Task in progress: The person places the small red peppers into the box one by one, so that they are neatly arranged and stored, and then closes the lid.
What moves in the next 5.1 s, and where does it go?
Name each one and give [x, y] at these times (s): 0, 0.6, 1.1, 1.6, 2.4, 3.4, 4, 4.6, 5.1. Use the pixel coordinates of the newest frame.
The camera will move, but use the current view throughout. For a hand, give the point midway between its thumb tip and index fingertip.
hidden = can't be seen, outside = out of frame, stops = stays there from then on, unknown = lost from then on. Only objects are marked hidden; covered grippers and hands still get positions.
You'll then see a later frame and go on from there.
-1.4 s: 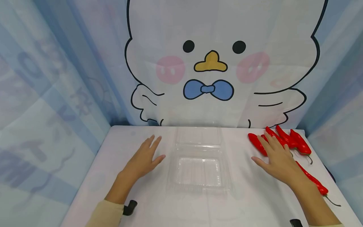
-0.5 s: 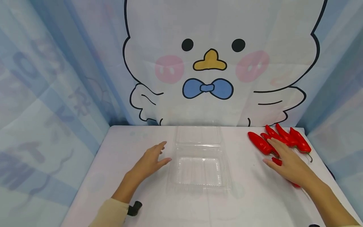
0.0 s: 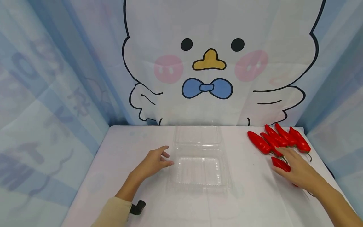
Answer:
left hand: [172, 154] [173, 156] [174, 161] stops
right hand: [273, 160] [283, 165] [289, 170] [289, 171] [286, 173] [284, 173] [283, 174] [283, 173] [282, 171]

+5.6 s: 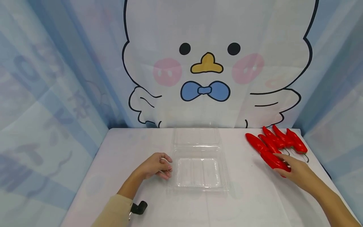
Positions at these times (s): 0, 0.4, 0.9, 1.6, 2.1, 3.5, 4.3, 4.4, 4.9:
small red pepper: [275, 163] [266, 155] [253, 150] [233, 147] [219, 148] [199, 156] [196, 158] stops
right hand: [274, 163] [265, 157] [254, 152] [235, 150] [222, 150] [202, 156] [200, 160] stops

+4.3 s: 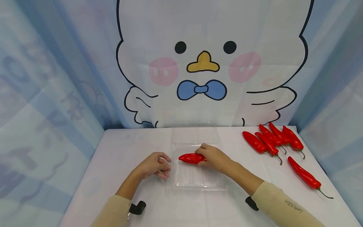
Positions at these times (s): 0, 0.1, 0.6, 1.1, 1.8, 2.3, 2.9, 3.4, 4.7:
right hand: [198, 159] [198, 160] [199, 160] [199, 160] [200, 158] [200, 157] [208, 152] [228, 146] [294, 157]

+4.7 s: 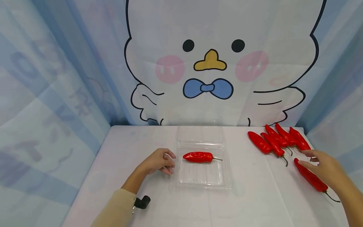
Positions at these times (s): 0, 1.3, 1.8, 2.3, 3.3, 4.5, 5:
long red pepper: [311, 176] hidden [309, 175] [309, 175] [298, 160] [266, 146] [249, 143]

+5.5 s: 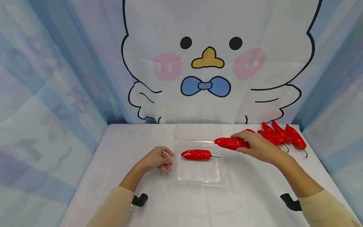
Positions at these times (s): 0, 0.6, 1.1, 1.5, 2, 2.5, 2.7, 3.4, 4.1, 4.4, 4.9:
long red pepper: [232, 144] [218, 148] [207, 152] [201, 154] [198, 155] [196, 159] [196, 160] [195, 161] stops
right hand: [234, 145] [221, 149] [213, 153] [207, 155] [201, 157] [199, 159] [198, 160] stops

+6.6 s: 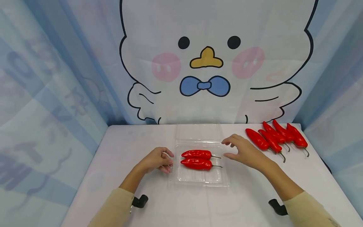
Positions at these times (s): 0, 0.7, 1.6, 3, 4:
right hand: [224, 150] [249, 144] [252, 139] [252, 141] [252, 143]

